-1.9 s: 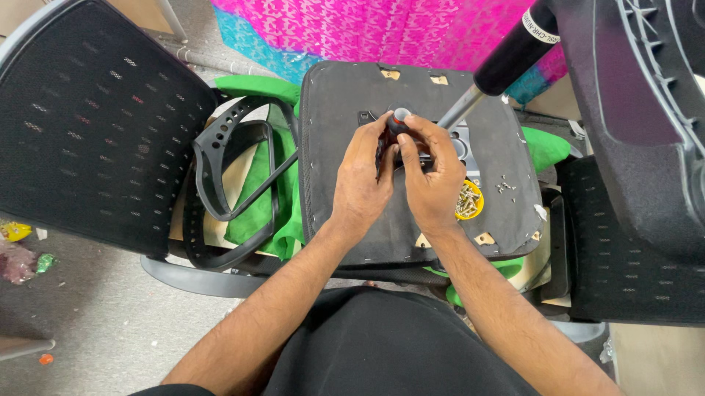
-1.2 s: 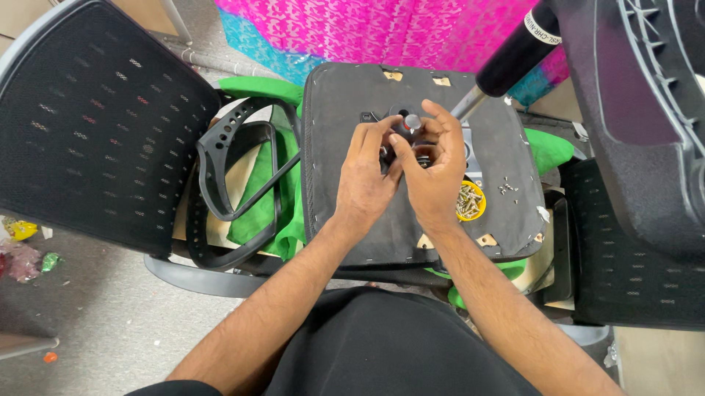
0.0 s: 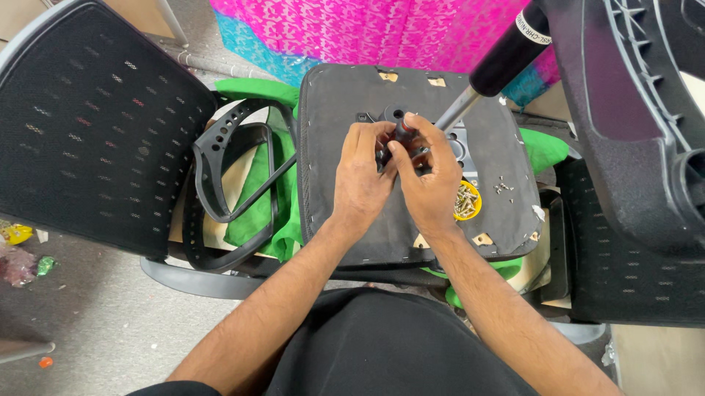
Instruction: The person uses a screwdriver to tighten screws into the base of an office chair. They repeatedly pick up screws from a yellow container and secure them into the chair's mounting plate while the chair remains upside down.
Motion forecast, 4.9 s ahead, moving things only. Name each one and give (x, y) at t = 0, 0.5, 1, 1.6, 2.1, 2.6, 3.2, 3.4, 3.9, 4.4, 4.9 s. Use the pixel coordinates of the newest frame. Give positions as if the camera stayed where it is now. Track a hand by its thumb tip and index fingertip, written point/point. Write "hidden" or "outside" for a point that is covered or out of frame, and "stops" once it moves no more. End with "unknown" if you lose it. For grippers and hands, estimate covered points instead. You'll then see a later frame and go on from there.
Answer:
left hand: (396, 159)/(391, 128) (394, 159)/(386, 121) (393, 162)/(383, 127) (399, 169)/(391, 130) (392, 155)/(395, 123) (391, 162)/(389, 135) (391, 164)/(387, 142) (392, 160)/(393, 127) (391, 162)/(386, 138) (391, 166)/(391, 139) (393, 164)/(386, 130)

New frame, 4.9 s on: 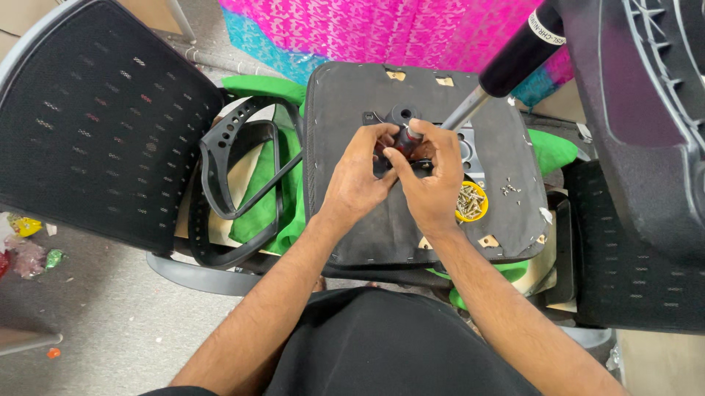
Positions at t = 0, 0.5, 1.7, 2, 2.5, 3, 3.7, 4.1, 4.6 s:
left hand: (398, 164)/(391, 129) (399, 168)/(394, 140) (394, 158)/(392, 126) (393, 158)/(394, 121) (394, 159)/(388, 119) (395, 158)/(385, 116) (397, 157)/(400, 129) stops
right hand: (391, 154)/(413, 123) (392, 156)/(412, 124) (391, 150)/(410, 122) (404, 149)/(416, 120) (399, 150)/(409, 121) (398, 151)/(409, 122) (403, 143)/(421, 123) (401, 146)/(422, 126) (400, 148)/(418, 125)

